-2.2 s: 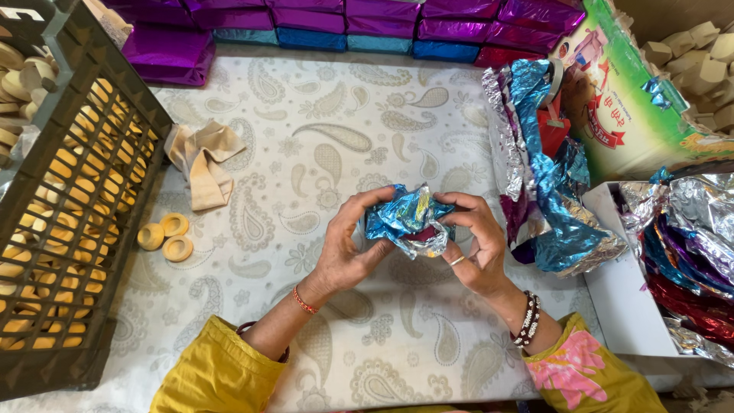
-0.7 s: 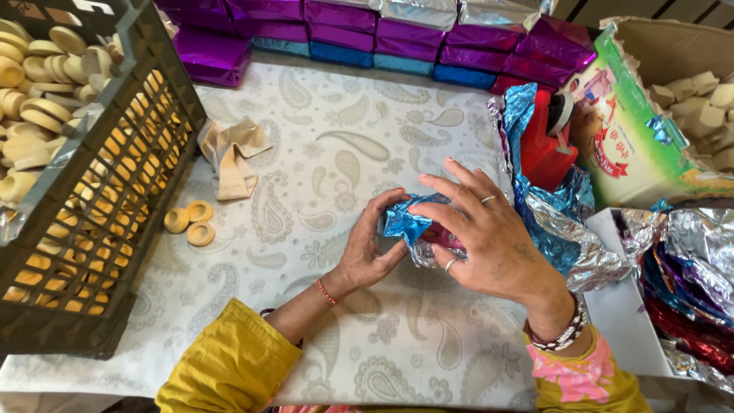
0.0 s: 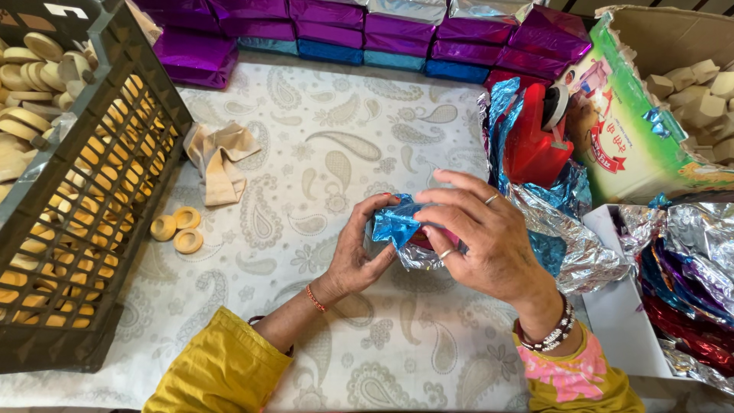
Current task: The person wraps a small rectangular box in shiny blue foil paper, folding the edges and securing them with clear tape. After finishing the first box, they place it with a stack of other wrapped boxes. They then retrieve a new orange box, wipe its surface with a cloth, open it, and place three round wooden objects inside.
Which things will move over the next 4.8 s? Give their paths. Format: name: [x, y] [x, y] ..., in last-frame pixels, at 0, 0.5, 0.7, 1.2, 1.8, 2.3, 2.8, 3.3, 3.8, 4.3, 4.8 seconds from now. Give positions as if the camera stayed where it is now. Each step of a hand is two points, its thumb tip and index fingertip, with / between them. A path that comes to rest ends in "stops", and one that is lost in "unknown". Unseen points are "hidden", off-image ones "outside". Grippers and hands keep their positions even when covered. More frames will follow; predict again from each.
small box in blue foil: [409, 231] [420, 231] [421, 228] [412, 220] [423, 213] [431, 197] [435, 200] [422, 210] [416, 209] [421, 212] [417, 218]
left hand: [396, 247]/[386, 196] [400, 244]/[379, 205] [400, 241]/[378, 200] [400, 235]/[381, 211] [407, 235]/[392, 189] [471, 228]/[463, 224] [485, 214]/[459, 218] [407, 183]/[393, 152] [396, 219]/[378, 201] [403, 221]/[392, 204] [399, 232]/[399, 219]
right hand: [430, 228]/[424, 217] [465, 271]/[478, 177] [479, 257]/[489, 201] [458, 227]/[445, 207] [458, 241]/[455, 189] [461, 233]/[458, 194] [463, 236]/[461, 205] [453, 233]/[458, 193] [446, 226]/[455, 177] [455, 215]/[475, 191] [454, 229]/[447, 214]

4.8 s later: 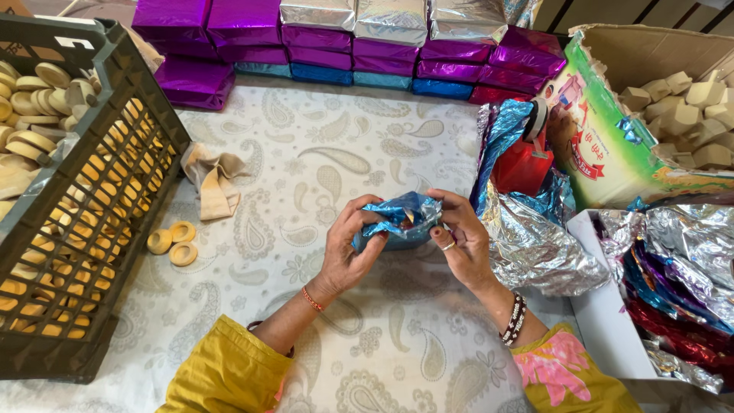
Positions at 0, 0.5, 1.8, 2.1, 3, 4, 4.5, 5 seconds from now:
left hand: [382, 235]/[381, 222] [390, 238]/[386, 224] [383, 246]/[401, 238] [386, 243]/[397, 216] [391, 249]/[405, 234] [391, 244]/[394, 226] [390, 238]/[395, 227] [398, 252]/[401, 222]
right hand: [434, 231]/[429, 217] [426, 233]/[433, 225] [421, 242]/[428, 218] [434, 233]/[430, 225] [422, 242]/[418, 233] [414, 242]/[417, 222] [417, 238]/[420, 229] [423, 234]/[424, 232]

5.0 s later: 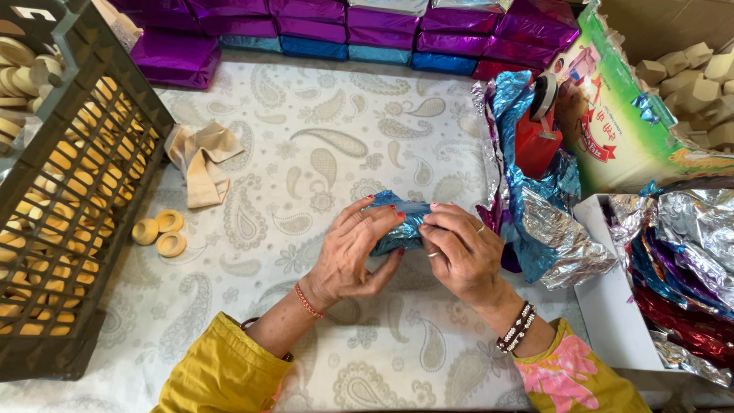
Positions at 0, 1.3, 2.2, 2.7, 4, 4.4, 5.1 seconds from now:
small box in blue foil: [401, 224] [400, 218] [411, 211] [414, 214] [402, 208] [405, 218] [402, 222]
left hand: [398, 248]/[401, 218] [381, 231]/[380, 204] [390, 230]/[399, 217] [392, 233]/[399, 219] [389, 224]/[398, 211] [389, 228]/[395, 215] [385, 235]/[394, 224]
right hand: [424, 229]/[426, 228] [431, 228]/[421, 218] [458, 211]/[460, 191] [435, 230]/[439, 219] [415, 220]/[413, 205] [426, 229]/[432, 205] [420, 231]/[415, 221]

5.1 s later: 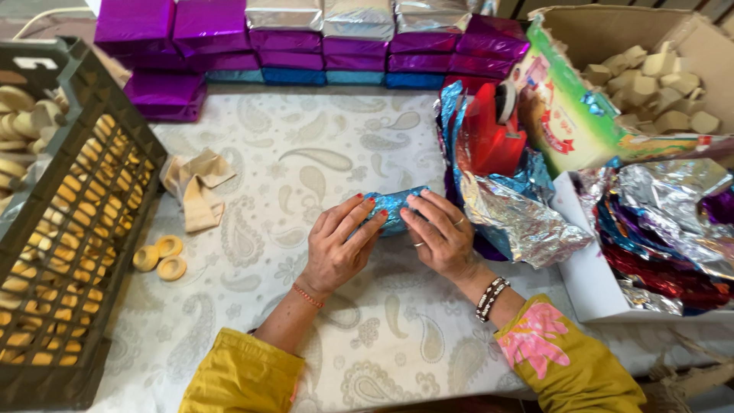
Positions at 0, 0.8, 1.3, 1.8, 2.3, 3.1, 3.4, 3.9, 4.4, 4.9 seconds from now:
right hand: [408, 219]/[403, 209] [519, 128]/[518, 130] [510, 129]/[512, 134] [512, 119]/[512, 123] [517, 124]/[517, 124] [512, 144]/[518, 142] [531, 128]/[519, 143] [515, 134]/[510, 137] [509, 143]/[507, 149] [510, 149]/[505, 149]

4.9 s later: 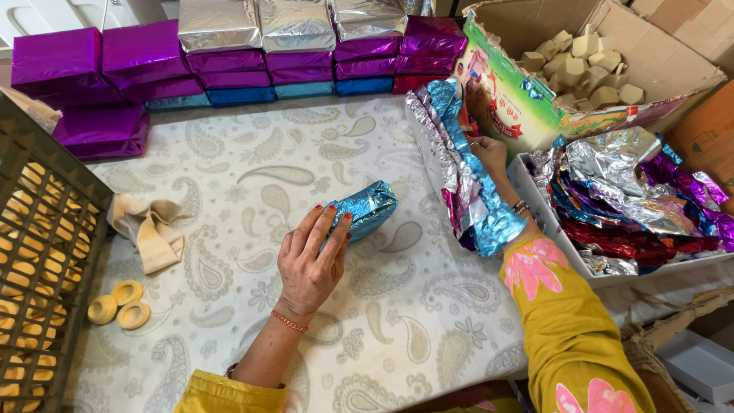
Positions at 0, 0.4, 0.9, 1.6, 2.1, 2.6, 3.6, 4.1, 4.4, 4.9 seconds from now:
small box in blue foil: [359, 212] [357, 212] [359, 212] [350, 214] [354, 213] [357, 213] [364, 210] [353, 206] [318, 192] [343, 201]
piece of clear tape: [465, 135] [465, 137] [472, 117] [375, 216] [375, 218] [381, 223] hidden hidden hidden hidden
left hand: [344, 233]/[347, 215] [343, 233]/[347, 216] [344, 231]/[351, 217] [347, 238]/[356, 218] [345, 239]/[359, 221] [348, 238]/[357, 220] [357, 238]/[335, 206] [347, 232]/[318, 209] [304, 212]/[300, 205] [316, 220]/[328, 217]
right hand: [468, 143]/[463, 143] [466, 141]/[469, 144] [478, 123]/[474, 129] [382, 217]/[382, 225] [382, 220]/[390, 234] [386, 230]/[400, 236] [401, 213]/[396, 187] [400, 218]/[396, 193] [406, 215]/[404, 189] [377, 259]/[375, 236]

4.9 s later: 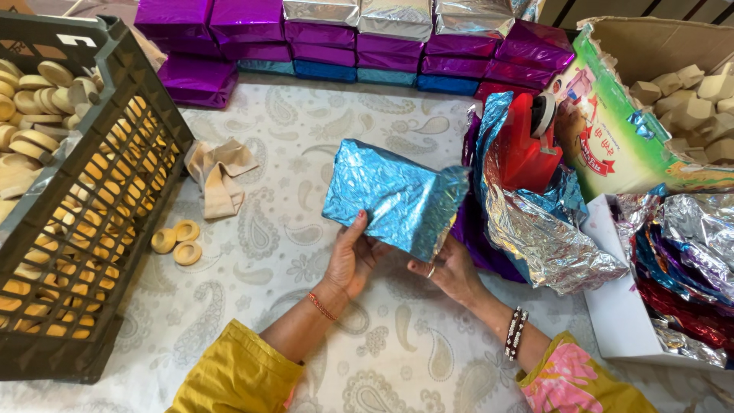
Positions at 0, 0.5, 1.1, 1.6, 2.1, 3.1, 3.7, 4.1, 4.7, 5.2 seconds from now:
small box in blue foil: [393, 198] [423, 200] [433, 216] [421, 223] [420, 222] [423, 238] [423, 232] [435, 228] [427, 228] [438, 227]
left hand: [362, 212]/[374, 211] [391, 241]/[392, 215] [398, 246]/[388, 206] [402, 252]/[374, 207] [402, 252]/[388, 215] [387, 233]/[376, 214] [387, 221]/[384, 181] [415, 246]/[394, 208] [489, 236]/[467, 220] [478, 209]/[463, 211]
right hand: [413, 265]/[417, 241] [465, 232]/[454, 205] [467, 239]/[487, 193] [447, 247]/[467, 202] [443, 251]/[466, 211] [434, 268]/[463, 206] [433, 258]/[450, 213] [449, 247]/[475, 201] [432, 249]/[439, 223] [425, 254]/[444, 212]

